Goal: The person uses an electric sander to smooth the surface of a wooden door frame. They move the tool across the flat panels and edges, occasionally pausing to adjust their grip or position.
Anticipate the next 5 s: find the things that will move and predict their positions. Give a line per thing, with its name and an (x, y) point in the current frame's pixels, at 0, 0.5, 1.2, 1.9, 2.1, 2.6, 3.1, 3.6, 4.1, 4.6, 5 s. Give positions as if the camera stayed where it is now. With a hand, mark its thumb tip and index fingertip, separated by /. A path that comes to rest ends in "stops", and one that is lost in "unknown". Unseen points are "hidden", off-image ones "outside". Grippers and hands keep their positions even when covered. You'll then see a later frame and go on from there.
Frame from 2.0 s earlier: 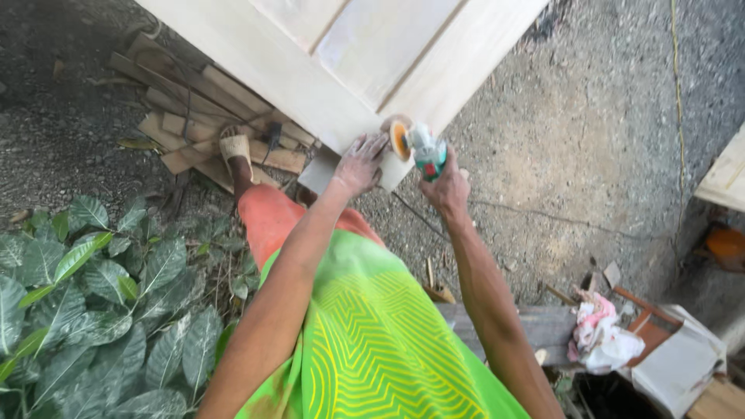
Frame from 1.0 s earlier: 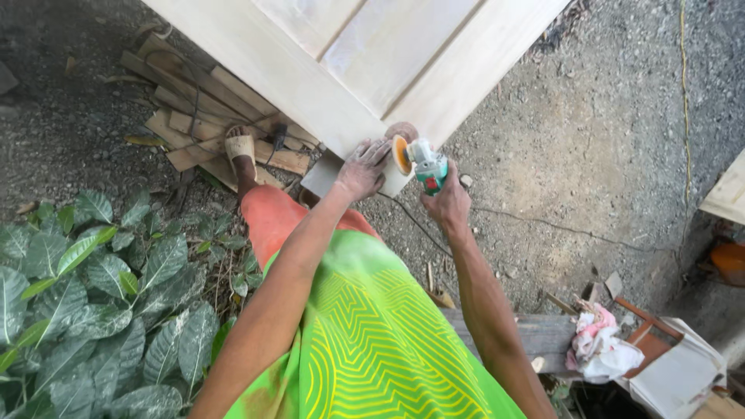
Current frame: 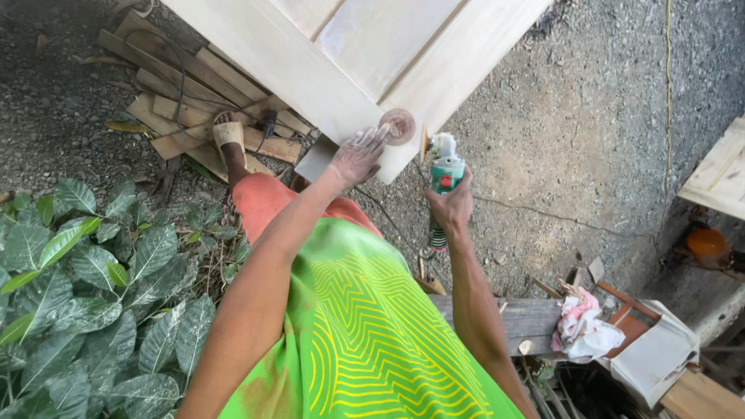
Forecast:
teal electric sander with orange pad: (445, 170) (461, 187) (435, 176) (416, 164) (422, 165) (422, 172) (424, 172) (427, 160) (420, 172) (428, 173) (451, 168)
worn reddish-brown sanding disc: (397, 126) (398, 128) (390, 141) (392, 144) (392, 146) (393, 145) (397, 143) (391, 148) stops
left hand: (380, 168)/(386, 138) (397, 140)/(406, 125) (377, 157)/(390, 141) (378, 154)/(378, 130) (378, 154)/(381, 134) (374, 155)/(379, 141) (377, 153)/(377, 141) (378, 150)/(385, 131) (378, 158)/(379, 144) (378, 160)/(383, 143) (380, 158)/(385, 136)
right hand: (427, 191)/(462, 166) (440, 200)/(466, 188) (424, 201)/(456, 173) (412, 194)/(442, 157) (415, 196)/(445, 161) (419, 203)/(447, 169) (425, 201)/(450, 164) (431, 182)/(451, 154) (421, 203)/(448, 168) (424, 204)/(451, 170) (442, 197)/(473, 166)

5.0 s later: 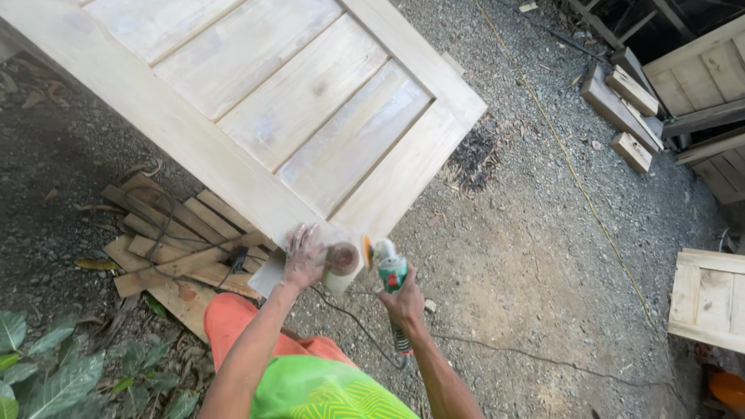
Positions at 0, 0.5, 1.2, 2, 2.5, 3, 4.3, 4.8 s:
teal electric sander with orange pad: (390, 268) (417, 255) (369, 255) (406, 242) (474, 218) (488, 189) (367, 220) (394, 173)
worn reddish-brown sanding disc: (341, 258) (331, 243) (333, 262) (333, 266) (273, 389) outside hidden hidden
left hand: (327, 267)/(330, 247) (339, 258)/(318, 241) (345, 272)/(321, 250) (342, 275)/(316, 264) (270, 369)/(264, 374) (302, 396)/(299, 399) (375, 222)/(378, 219) (406, 176)/(406, 179)
right hand: (384, 297)/(411, 265) (405, 285)/(418, 264) (384, 279)/(382, 238) (406, 267)/(408, 240) (469, 221)/(459, 216) (495, 175)/(478, 169) (385, 241)/(377, 200) (399, 197)/(406, 172)

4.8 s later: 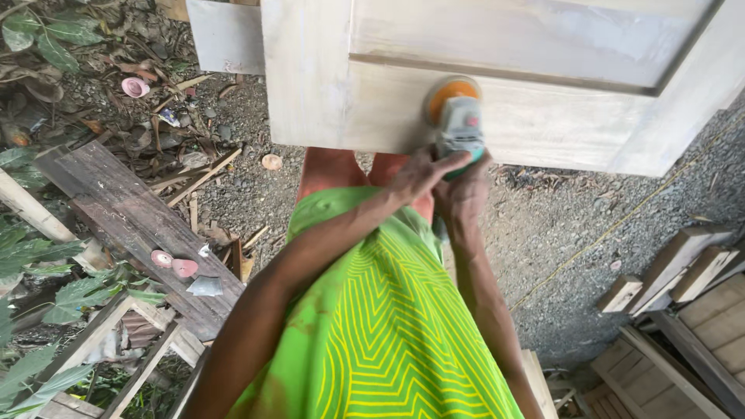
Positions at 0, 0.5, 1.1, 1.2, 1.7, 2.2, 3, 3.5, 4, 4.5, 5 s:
teal electric sander with orange pad: (460, 132) (438, 112) (599, 143) (616, 141) (602, 132) (385, 101) (566, 128) (644, 152) (444, 99) (404, 125) (594, 168)
left hand: (460, 158)/(460, 151) (444, 139)/(446, 138) (610, 171)/(587, 164) (627, 170)/(603, 166) (613, 156)/(581, 160) (390, 126)/(396, 121) (570, 155)/(551, 148) (658, 177)/(615, 177) (449, 123)/(446, 116) (411, 149)/(416, 135) (603, 194)/(576, 187)
right hand: (428, 159)/(470, 147) (425, 151)/(467, 128) (571, 162)/(609, 165) (587, 160)/(624, 165) (563, 149)/(610, 153) (377, 146)/(416, 115) (542, 151)/(575, 154) (613, 162)/(657, 167) (421, 135)/(465, 118) (397, 167)/(432, 141) (568, 180)/(599, 189)

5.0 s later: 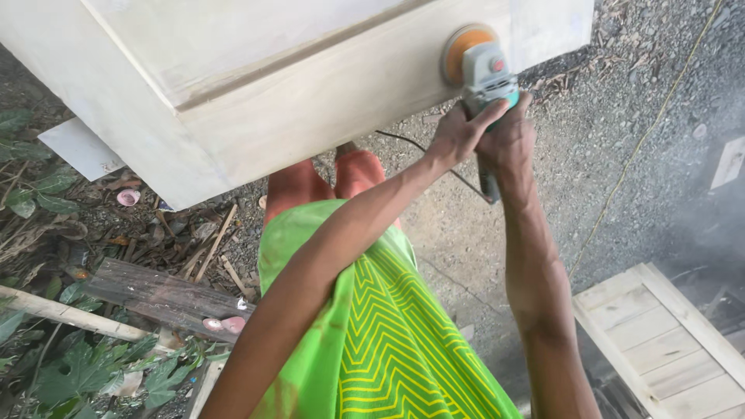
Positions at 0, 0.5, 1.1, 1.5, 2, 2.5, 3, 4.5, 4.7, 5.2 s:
teal electric sander with orange pad: (488, 81) (457, 88) (247, 181) (267, 169) (343, 140) (501, 83) (483, 87) (448, 122) (509, 99) (478, 89)
left hand: (500, 109)/(492, 107) (464, 117)/(456, 113) (263, 199)/(283, 188) (278, 192)/(297, 184) (358, 166)/(368, 160) (512, 111)/(501, 128) (492, 116)/(484, 120) (465, 150)/(458, 159) (519, 129)/(501, 145) (484, 118)/(467, 135)
right hand: (467, 108)/(509, 100) (431, 118)/(475, 101) (275, 211)/(278, 170) (278, 204)/(298, 170) (341, 170)/(372, 148) (482, 109)/(523, 101) (458, 118)/(502, 100) (441, 150)/(476, 132) (489, 126)/(531, 117) (447, 118)/(497, 102)

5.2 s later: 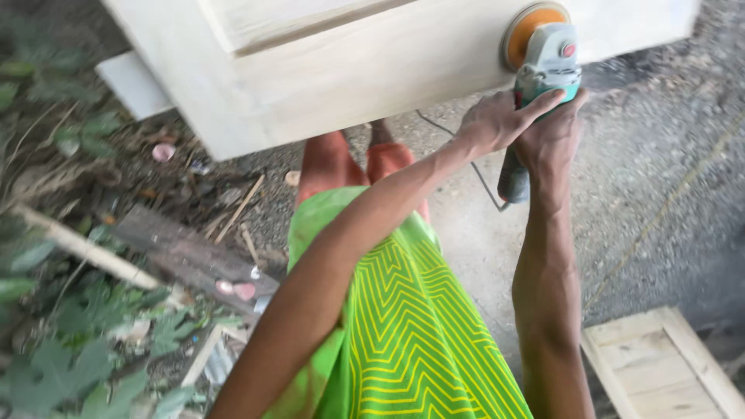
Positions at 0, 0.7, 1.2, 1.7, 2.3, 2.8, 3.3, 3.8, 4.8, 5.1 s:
teal electric sander with orange pad: (548, 72) (298, 126) (541, 82) (601, 42) (270, 113) (267, 108) (395, 67) (573, 40) (248, 94) (300, 77)
left hand: (551, 103)/(523, 124) (306, 151)/(325, 139) (549, 113)/(527, 134) (610, 77)/(576, 94) (280, 137)/(303, 124) (279, 133)/(301, 121) (401, 101)/(409, 109) (580, 68)/(552, 84) (257, 116)/(291, 117) (310, 105)/(333, 112)
right hand: (509, 100)/(566, 89) (323, 172)/(338, 125) (521, 109)/(565, 102) (558, 87)/(621, 63) (296, 155)/(309, 109) (293, 144)/(308, 109) (382, 106)/(427, 85) (542, 72)/(601, 60) (270, 138)/(286, 97) (307, 121)/(336, 86)

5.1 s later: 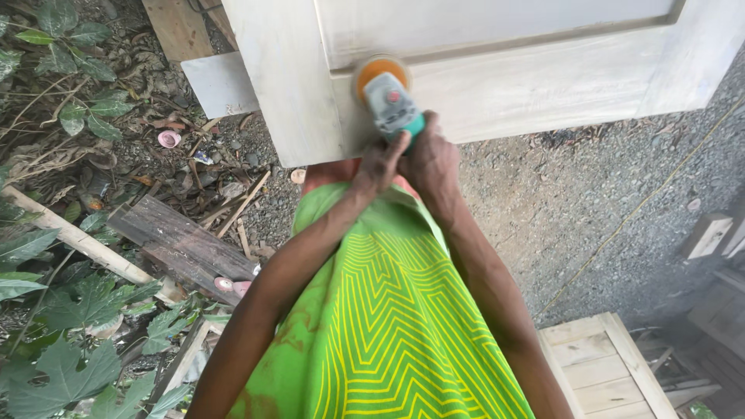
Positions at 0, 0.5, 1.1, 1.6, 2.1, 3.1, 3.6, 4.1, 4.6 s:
teal electric sander with orange pad: (392, 108) (356, 118) (570, 93) (684, 82) (547, 101) (458, 108) (448, 111) (682, 104) (415, 124)
left hand: (402, 135)/(409, 140) (365, 143)/(378, 145) (585, 120)/(553, 134) (670, 119)/(625, 128) (415, 126)/(394, 79) (353, 128)/(330, 94) (357, 129)/(327, 92) (558, 167)/(553, 129) (432, 160)/(429, 145)
right hand: (394, 148)/(426, 121) (366, 156)/(391, 128) (546, 120)/(588, 116) (638, 111)/(689, 106) (539, 136)/(576, 114) (458, 150)/(486, 124) (449, 152)/(478, 125) (633, 139)/(694, 117) (410, 158)/(442, 137)

